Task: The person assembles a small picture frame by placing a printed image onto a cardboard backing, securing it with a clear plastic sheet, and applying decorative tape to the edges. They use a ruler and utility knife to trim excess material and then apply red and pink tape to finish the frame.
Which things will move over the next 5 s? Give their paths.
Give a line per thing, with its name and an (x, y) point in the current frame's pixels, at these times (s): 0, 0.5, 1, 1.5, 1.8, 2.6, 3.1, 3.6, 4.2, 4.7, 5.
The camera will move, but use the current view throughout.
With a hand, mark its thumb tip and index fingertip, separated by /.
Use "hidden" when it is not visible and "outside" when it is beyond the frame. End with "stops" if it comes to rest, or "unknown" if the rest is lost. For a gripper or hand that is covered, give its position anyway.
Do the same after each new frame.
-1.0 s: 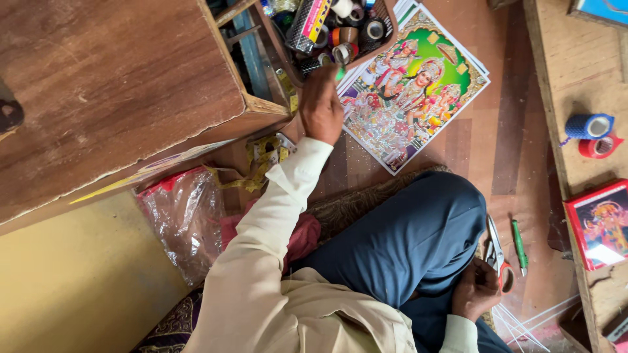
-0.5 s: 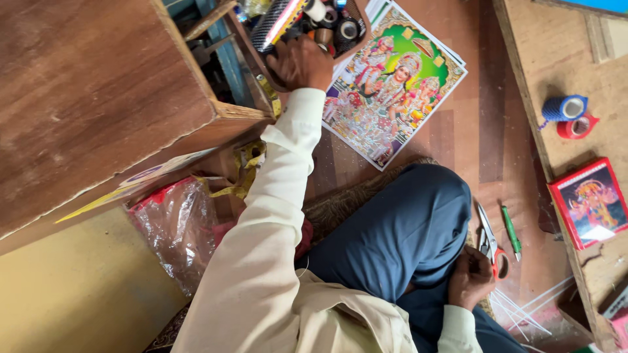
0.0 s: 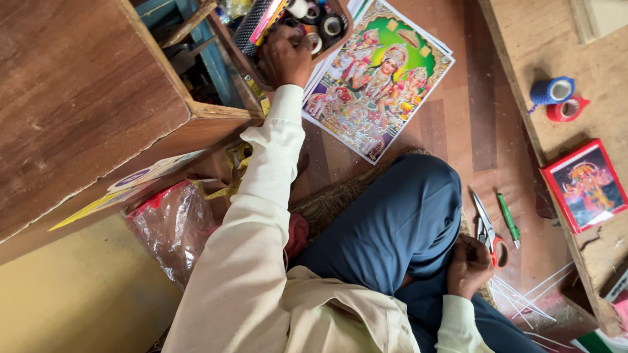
shiny pink tape roll: hidden (306, 22) (529, 268) (527, 301) (529, 309) (539, 330) (530, 325) (533, 318) (523, 277) (521, 233) (500, 181)
left hand: (304, 40)/(298, 40) (312, 33)/(296, 9) (515, 259)/(578, 261) (516, 296)/(537, 294) (525, 302)/(542, 298) (539, 327)/(566, 334) (526, 314)/(542, 312) (528, 312)/(544, 305) (514, 293)/(546, 285) (525, 246)/(518, 230) (519, 195)/(503, 181)
right hand: (460, 239)/(463, 237) (457, 236)/(462, 234) (497, 264)/(540, 248) (541, 325)/(540, 303) (527, 335)/(545, 340) (527, 337)/(538, 338) (529, 336)/(546, 352) (530, 331)/(550, 334) (517, 286)/(515, 286) (526, 240)/(526, 240) (546, 225)/(548, 228)

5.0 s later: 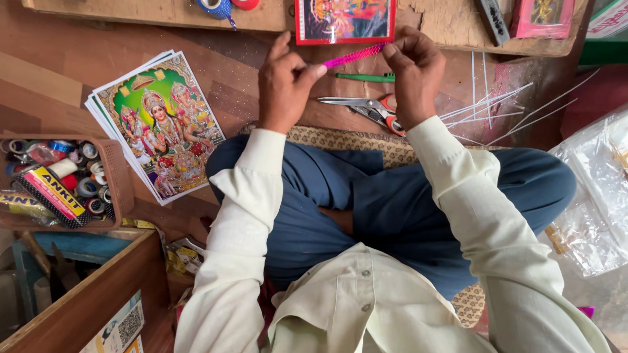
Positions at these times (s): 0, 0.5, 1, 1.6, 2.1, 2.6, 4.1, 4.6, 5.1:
shiny pink tape roll: (306, 73) (328, 78) (322, 75) (320, 73) (320, 73) (320, 73) (334, 56) (331, 56) (366, 65)
small red-edged picture frame: (345, 18) (359, 8) (358, 11) (357, 12) (358, 14) (354, 16) (355, 8) (353, 4) outside
left hand: (323, 66)/(303, 72) (348, 70)/(333, 77) (341, 62)/(331, 59) (338, 59)/(333, 57) (337, 60)/(334, 58) (336, 58)/(334, 58) (342, 51)/(342, 19) (337, 54)/(342, 25) (376, 65)/(371, 25)
right hand: (388, 46)/(392, 45) (423, 21)/(429, 19) (424, 6)/(425, 9) (427, 4)/(427, 13) (424, 3)/(425, 11) (423, 1)/(427, 13) (366, 49)/outside (420, 6)/outside outside

